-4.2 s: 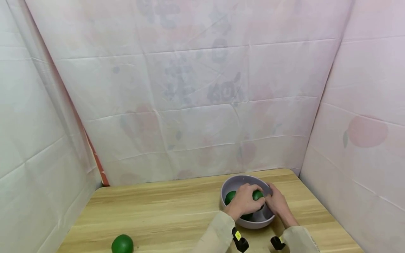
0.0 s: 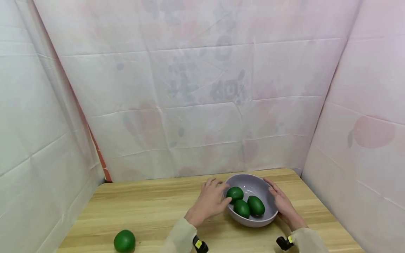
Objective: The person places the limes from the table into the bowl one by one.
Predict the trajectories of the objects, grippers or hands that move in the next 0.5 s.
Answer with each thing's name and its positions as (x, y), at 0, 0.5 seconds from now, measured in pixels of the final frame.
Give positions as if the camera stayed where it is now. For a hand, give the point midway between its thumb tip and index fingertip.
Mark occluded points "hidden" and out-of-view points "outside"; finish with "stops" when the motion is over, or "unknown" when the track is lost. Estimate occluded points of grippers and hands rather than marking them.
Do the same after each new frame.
left hand: (238, 194) (205, 201)

